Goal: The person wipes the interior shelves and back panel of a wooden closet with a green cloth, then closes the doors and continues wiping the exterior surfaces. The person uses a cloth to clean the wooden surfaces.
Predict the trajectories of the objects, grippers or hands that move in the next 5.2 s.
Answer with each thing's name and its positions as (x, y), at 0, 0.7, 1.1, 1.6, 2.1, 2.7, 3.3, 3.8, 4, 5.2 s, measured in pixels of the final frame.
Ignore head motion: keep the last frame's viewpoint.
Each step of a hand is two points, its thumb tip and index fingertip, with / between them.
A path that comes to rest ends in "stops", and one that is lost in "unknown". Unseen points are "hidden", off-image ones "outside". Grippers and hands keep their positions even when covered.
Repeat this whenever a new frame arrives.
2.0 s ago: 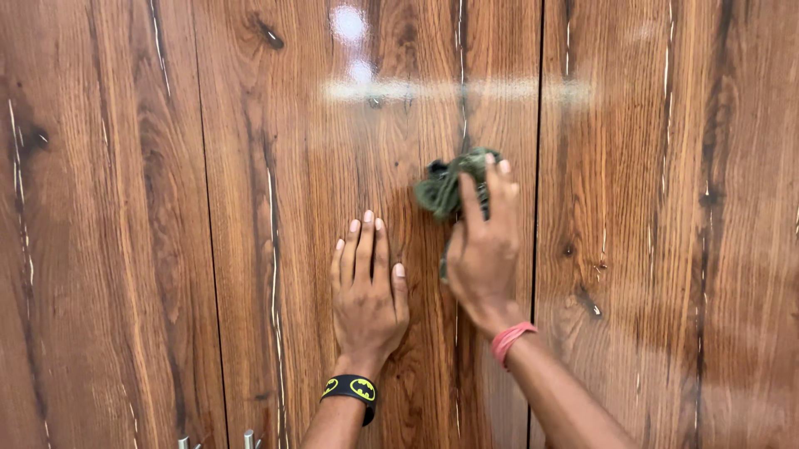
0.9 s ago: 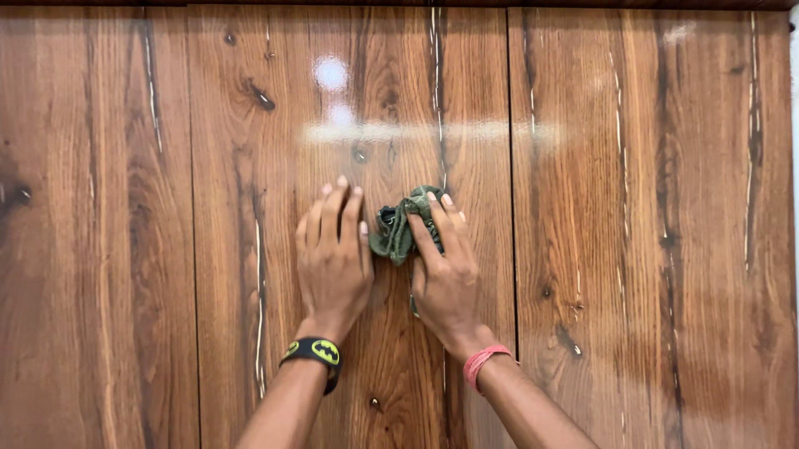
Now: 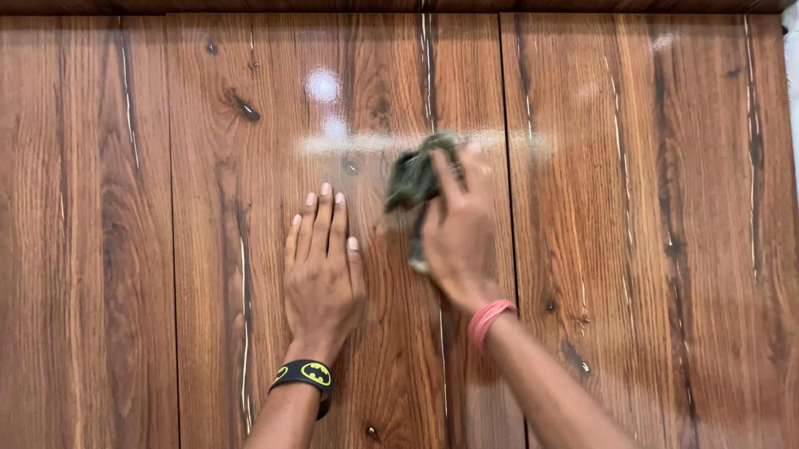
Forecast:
green cloth: (424, 177) (396, 206) (456, 154) (407, 151) (382, 134) (376, 117) (448, 38) (434, 26) (393, 29) (389, 34)
left hand: (351, 239)/(335, 194) (350, 176)/(341, 141) (346, 180)/(329, 134) (345, 179)/(329, 133) (345, 177)/(322, 129) (346, 181)/(320, 135) (311, 127)/(319, 112) (298, 128)/(259, 81) (293, 125)/(259, 82) (256, 123)/(237, 90)
right hand: (439, 195)/(435, 152) (417, 229)/(398, 189) (473, 171)/(473, 125) (432, 165)/(410, 124) (405, 145)/(385, 113) (397, 115)/(374, 88) (448, 58)/(465, 20) (430, 44)/(453, 13) (395, 52)/(412, 14) (384, 65)/(410, 22)

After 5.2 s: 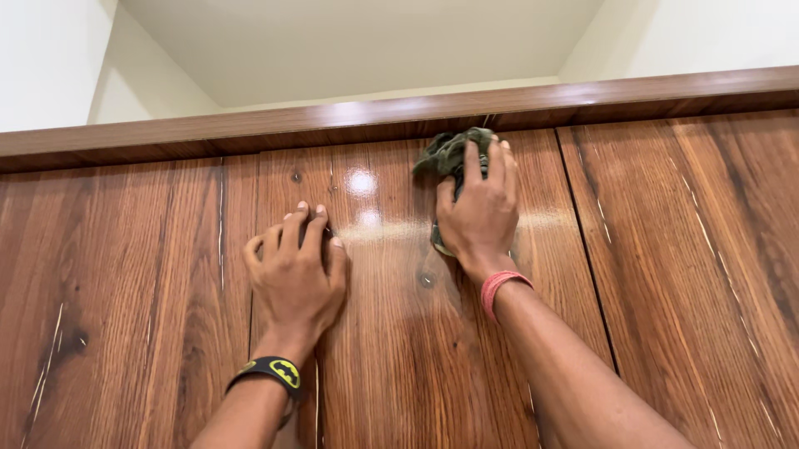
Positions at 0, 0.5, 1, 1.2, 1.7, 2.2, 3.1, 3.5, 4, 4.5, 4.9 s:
green cloth: (454, 155) (492, 149) (320, 192) (346, 185) (273, 184) (252, 225) (302, 216) (273, 284) (263, 286) (277, 289) (272, 342)
left hand: (334, 243)/(318, 214) (319, 244)/(287, 202) (299, 240)/(271, 206) (287, 238)/(257, 204) (248, 232)/(227, 204) (255, 234)/(212, 207) (260, 239)/(239, 204) (244, 236)/(228, 202) (246, 236)/(255, 208) (264, 242)/(276, 217) (283, 255)/(283, 220)
right hand: (450, 181)/(472, 144) (475, 179)/(507, 144) (337, 204)/(330, 170) (361, 196)/(358, 161) (288, 190)/(277, 160) (266, 242)/(248, 219) (317, 228)/(301, 200) (289, 297)/(264, 267) (274, 301)/(254, 274) (290, 304)/(278, 272) (291, 339)/(284, 310)

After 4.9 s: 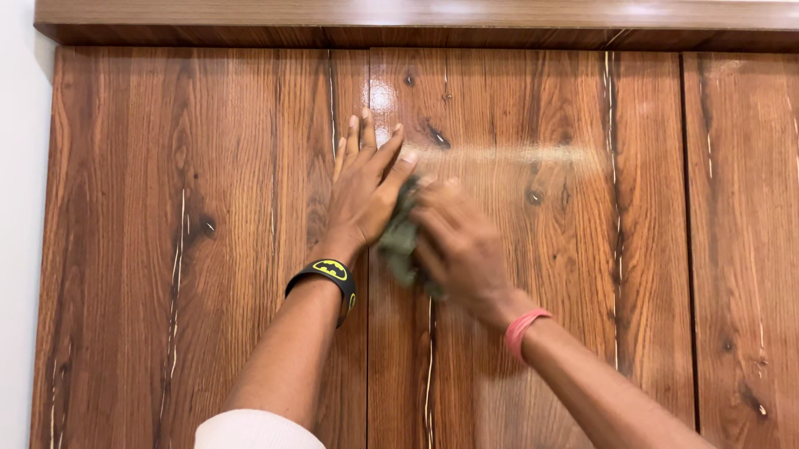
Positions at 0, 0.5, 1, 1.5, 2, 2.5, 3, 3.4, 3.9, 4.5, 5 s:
green cloth: (403, 237) (385, 293) (436, 243) (496, 205) (481, 234) (434, 290) (413, 295) (395, 270) (435, 275) (445, 341) (478, 290)
left hand: (412, 157)/(397, 123) (419, 165)/(400, 126) (421, 174)/(405, 123) (421, 181)/(414, 138) (407, 191)/(421, 150) (403, 195)/(417, 153) (397, 201)/(418, 158) (397, 192)/(412, 169) (410, 197)/(418, 172) (435, 211)/(420, 167) (452, 216)/(421, 164)
right hand: (420, 236)/(416, 209) (395, 277)/(393, 256) (443, 240)/(442, 218) (502, 208)/(502, 179) (491, 237)/(491, 209) (444, 293)/(435, 269) (424, 297)/(412, 272) (400, 260)/(394, 230) (451, 281)/(437, 255) (459, 339)/(444, 320) (489, 297)/(481, 271)

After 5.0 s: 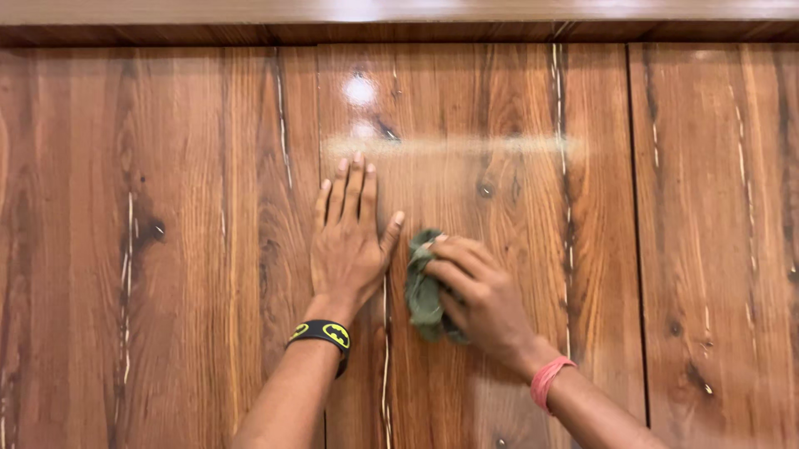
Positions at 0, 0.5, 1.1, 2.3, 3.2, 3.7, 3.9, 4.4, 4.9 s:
green cloth: (428, 284) (489, 228) (525, 222) (564, 248) (578, 272) (578, 313) (582, 300) (585, 365) (594, 376)
left hand: (402, 212)/(369, 161) (396, 219)/(401, 180) (453, 224)/(445, 176) (506, 241)/(497, 203) (524, 266)/(542, 223) (548, 280)/(556, 234) (540, 289)/(555, 247) (567, 305)/(558, 252) (564, 311)/(561, 268)
right hand: (440, 291)/(430, 265) (498, 233)/(495, 207) (534, 225)/(531, 200) (567, 255)/(570, 229) (588, 275)/(588, 247) (590, 312)/(587, 290) (592, 299)/(594, 274) (594, 364)/(591, 338) (606, 384)/(601, 360)

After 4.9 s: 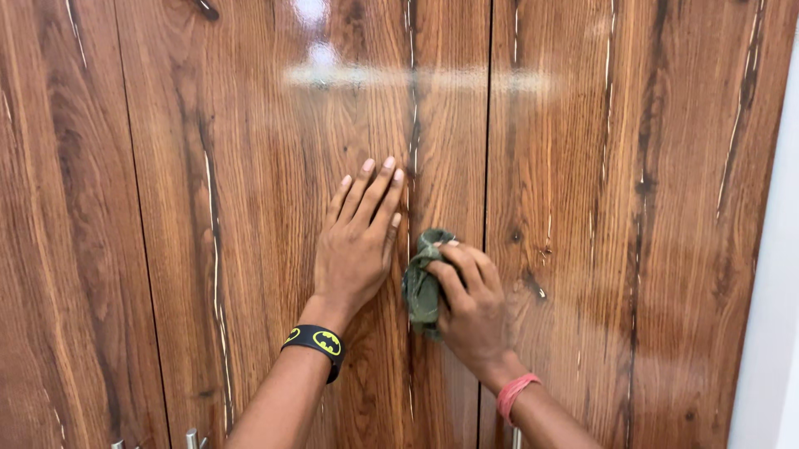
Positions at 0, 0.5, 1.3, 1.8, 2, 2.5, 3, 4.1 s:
green cloth: (427, 279) (434, 240) (434, 253) (425, 307) (419, 334) (417, 308) (434, 303) (335, 339)
left hand: (397, 215)/(398, 170) (403, 223)/(400, 185) (397, 239)/(391, 197) (383, 258)/(379, 213) (377, 277)/(374, 230) (361, 276)/(340, 232) (329, 274)/(331, 233) (286, 289)/(286, 244)
right hand: (441, 288)/(432, 264) (444, 241)/(443, 219) (443, 250)/(442, 228) (434, 311)/(428, 293) (429, 334)/(422, 318) (423, 326)/(423, 293) (438, 317)/(443, 289) (347, 350)/(341, 331)

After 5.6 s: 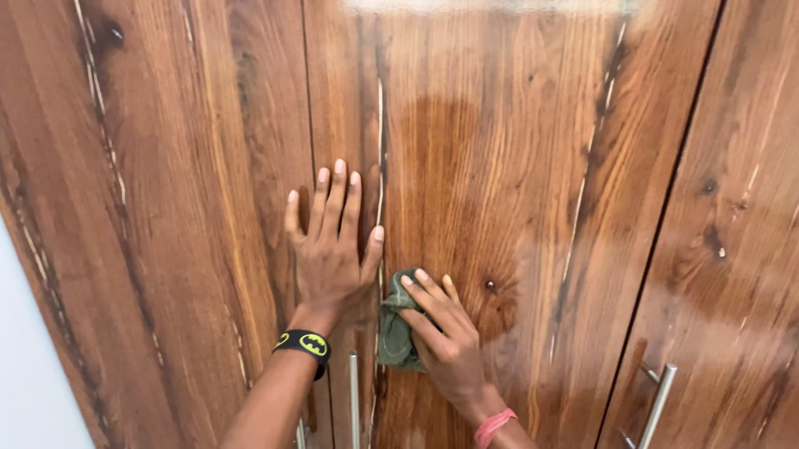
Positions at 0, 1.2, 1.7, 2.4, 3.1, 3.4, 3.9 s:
green cloth: (402, 319) (324, 330) (315, 344) (330, 355) (359, 359) (390, 326) (404, 354)
left hand: (375, 227)/(353, 176) (338, 234)/(333, 181) (336, 235)/(331, 184) (341, 235)/(350, 197) (371, 256)/(366, 210) (369, 261)/(382, 224) (383, 271)/(375, 223)
right hand: (415, 323)/(406, 311) (332, 325)/(324, 316) (319, 346)/(311, 337) (336, 348)/(329, 338) (371, 357)/(367, 341) (402, 322)/(402, 306) (416, 351)/(413, 336)

